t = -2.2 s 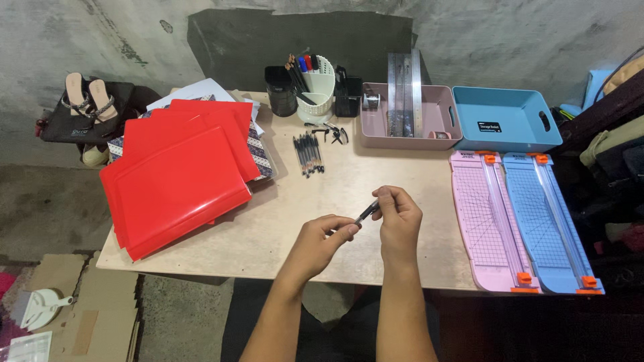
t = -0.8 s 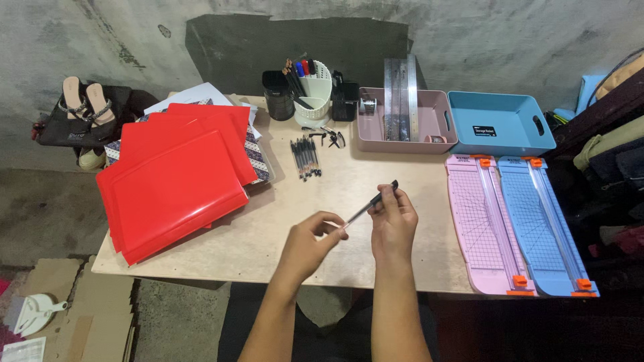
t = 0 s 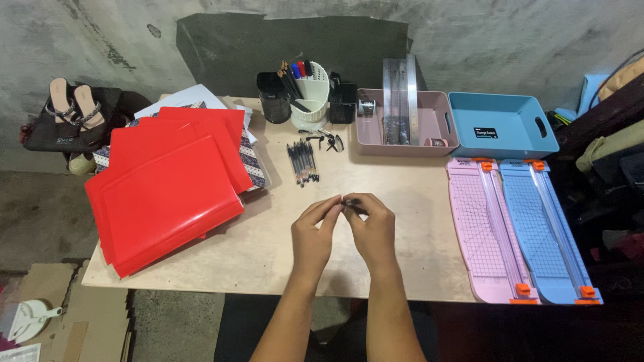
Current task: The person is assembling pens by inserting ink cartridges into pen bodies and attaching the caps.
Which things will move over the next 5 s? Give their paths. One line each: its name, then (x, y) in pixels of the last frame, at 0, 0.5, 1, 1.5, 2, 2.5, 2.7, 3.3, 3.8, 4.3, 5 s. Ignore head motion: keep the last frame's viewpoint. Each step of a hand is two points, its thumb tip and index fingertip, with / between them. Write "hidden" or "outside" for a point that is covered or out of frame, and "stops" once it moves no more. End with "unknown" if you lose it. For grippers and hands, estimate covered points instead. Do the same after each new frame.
black gel pen: (353, 206) (362, 109) (340, 89) (337, 88) hidden hidden hidden hidden hidden hidden hidden
black gel pen: (312, 161) (312, 161) (312, 161) (312, 161) (316, 160) (317, 199) (324, 211) (326, 237) (327, 233) (319, 209) (358, 219)
left hand: (338, 208)/(339, 197) (326, 161)/(323, 150) (302, 172)/(299, 165) (304, 177)/(301, 169) (303, 185)/(301, 178) (306, 193)/(306, 184) (309, 198)/(313, 186) (323, 213)/(325, 203) (328, 215)/(328, 203) (300, 201)/(304, 195) (330, 226)/(332, 218)
right hand: (344, 205)/(347, 197) (356, 110)/(362, 106) (338, 98)/(344, 98) (337, 122)/(342, 120) (321, 173)/(328, 173) (319, 205)/(319, 203) (328, 219)/(326, 215) (324, 244)/(325, 241) (323, 239)/(327, 235) (347, 218)/(343, 212) (382, 212)/(379, 207)

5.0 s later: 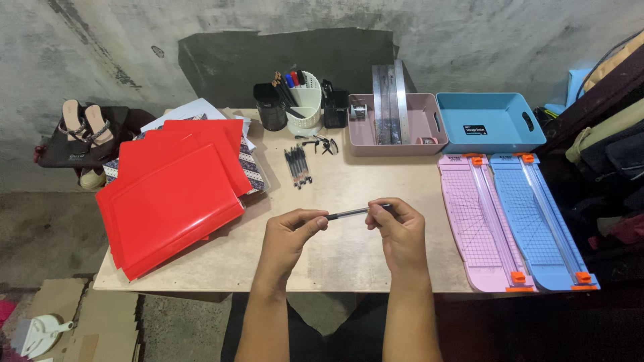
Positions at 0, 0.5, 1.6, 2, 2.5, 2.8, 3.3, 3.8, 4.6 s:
black gel pen: (349, 212) (329, 218) (316, 208) (318, 209) (321, 209) (320, 212) (312, 199) (307, 191) (301, 195)
left hand: (326, 222)/(327, 215) (311, 205)/(311, 198) (316, 204)/(322, 205) (318, 205)/(324, 204) (325, 211)/(326, 213) (324, 214)/(325, 217) (318, 207)/(318, 210) (316, 201)/(316, 206) (310, 202)/(311, 207)
right hand: (374, 207)/(371, 203) (346, 232)/(344, 231) (319, 234)/(321, 245) (320, 235)/(321, 241) (333, 215)/(330, 218) (332, 209)/(332, 210) (323, 170)/(323, 166) (320, 144)/(317, 141) (318, 152)/(322, 147)

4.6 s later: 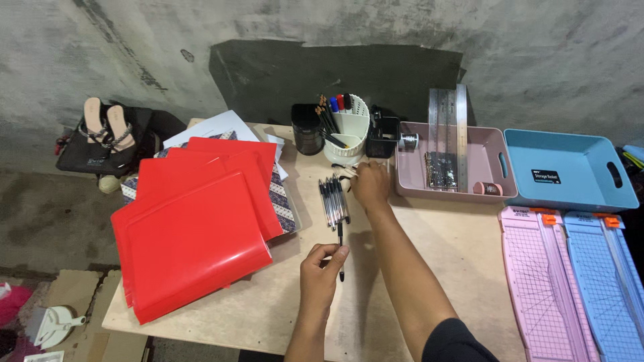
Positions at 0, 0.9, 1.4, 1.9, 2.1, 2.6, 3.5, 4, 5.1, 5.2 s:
black gel pen: (340, 247) (346, 275) (364, 291) (366, 292) (364, 300) (356, 292) (388, 296) (387, 297) (376, 294) (376, 294)
clear pen cap: (352, 171) (374, 287) (397, 278) (397, 285) (392, 284) (394, 281) (431, 268) (410, 270) (391, 274) (390, 274)
left hand: (346, 249)/(346, 253) (354, 276)/(362, 276) (381, 295)/(385, 296) (389, 301)/(388, 297) (394, 309)/(387, 306) (381, 297)/(385, 293) (388, 304)/(398, 301) (386, 305)/(396, 301) (376, 299)/(381, 292) (376, 298)/(379, 292)
right hand: (355, 177)/(359, 171) (385, 293)/(382, 280) (391, 288)/(386, 280) (401, 281)/(387, 284) (396, 280)/(386, 287) (397, 285)/(389, 273) (433, 271)/(433, 252) (413, 275)/(412, 253) (394, 281)/(396, 258) (393, 281)/(395, 259)

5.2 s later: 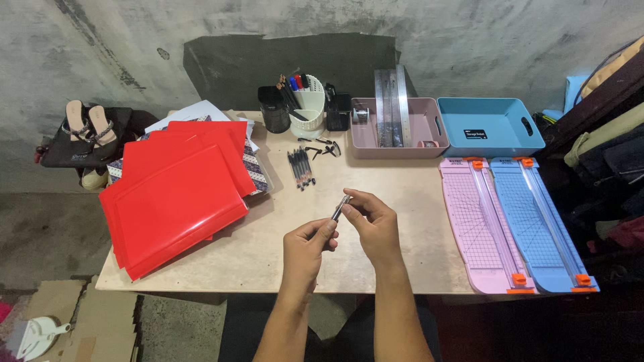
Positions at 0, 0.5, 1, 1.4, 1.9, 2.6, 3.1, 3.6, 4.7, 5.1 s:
black gel pen: (333, 221) (337, 219) (339, 221) (337, 220) (323, 214) (327, 216) (344, 214) (341, 202) (340, 214) (340, 213)
clear pen cap: (343, 203) (347, 200) (351, 201) (347, 199) (322, 188) (320, 209) (314, 208) (308, 207) (308, 213) (308, 216)
left hand: (333, 223)/(337, 222) (340, 221)/(340, 220) (340, 225)/(341, 221) (337, 222)/(339, 219) (322, 211)/(325, 201) (329, 222)/(327, 204) (352, 240)/(351, 224) (307, 211)/(308, 206) (337, 221)/(336, 207) (322, 221)/(321, 210)
right hand: (345, 208)/(346, 191) (349, 206)/(351, 185) (349, 204)/(345, 205) (343, 206)/(338, 207) (337, 216)/(334, 205) (334, 230)/(329, 222) (343, 218)/(338, 207) (371, 201)/(371, 192) (335, 221)/(338, 208) (363, 214)/(362, 207)

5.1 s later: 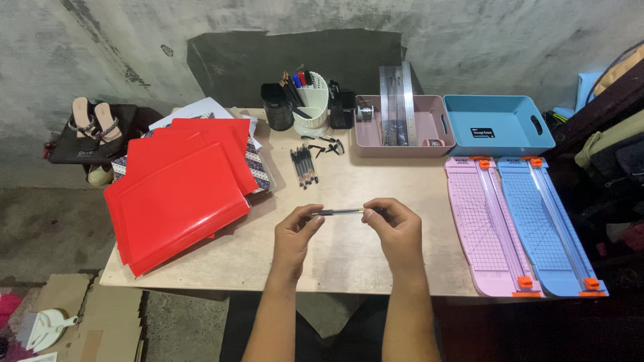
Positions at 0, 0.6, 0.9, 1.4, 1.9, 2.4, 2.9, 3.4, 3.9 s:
black gel pen: (342, 212) (326, 221) (323, 206) (314, 210) (313, 218) (322, 227) (320, 218) (321, 213) (323, 218)
clear pen cap: (310, 214) (304, 204) (307, 184) (290, 195) (292, 198) (307, 201) (307, 193) stops
black pen clip: hidden hidden hidden hidden hidden hidden (321, 158) (320, 162) (331, 181)
left hand: (324, 220)/(323, 208) (312, 207)/(318, 202) (327, 210)/(336, 210) (309, 205)/(315, 202) (305, 207)/(310, 206) (317, 211)/(321, 218) (317, 203)/(319, 212) stops
right hand: (366, 213)/(364, 206) (340, 240)/(336, 235) (334, 229)/(329, 224) (336, 226)/(332, 224) (352, 212)/(350, 215) (341, 189)/(341, 188) (327, 163)/(326, 154) (323, 164)/(326, 159) (334, 185)/(335, 180)

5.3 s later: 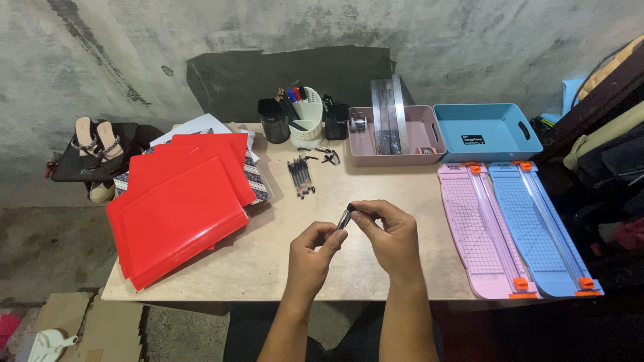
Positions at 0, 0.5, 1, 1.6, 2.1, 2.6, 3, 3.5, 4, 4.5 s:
black gel pen: (338, 229) (335, 231) (334, 230) (326, 227) (308, 214) (309, 210) (310, 211) (307, 210) (308, 208) (311, 212)
clear pen cap: (344, 218) (341, 220) (340, 217) (331, 216) (311, 203) (312, 201) (312, 201) (310, 201) (310, 198) (315, 200)
black pen clip: (349, 209) (345, 210) (355, 204) (327, 208) hidden hidden hidden hidden hidden hidden
left hand: (345, 234)/(342, 235) (343, 234)/(340, 236) (340, 233)/(338, 235) (330, 232)/(330, 233) (311, 217)/(311, 219) (312, 211)/(312, 216) (314, 211)/(314, 216) (311, 210)/(311, 216) (311, 209)/(312, 213) (316, 214)/(316, 218)
right hand: (353, 216)/(353, 205) (349, 218)/(348, 207) (357, 208)/(359, 197) (325, 212)/(329, 206) (318, 194)/(319, 190) (313, 172)/(313, 169) (312, 161)/(313, 160) (322, 154)/(321, 155) (315, 153)/(314, 154) (323, 201)/(322, 196)

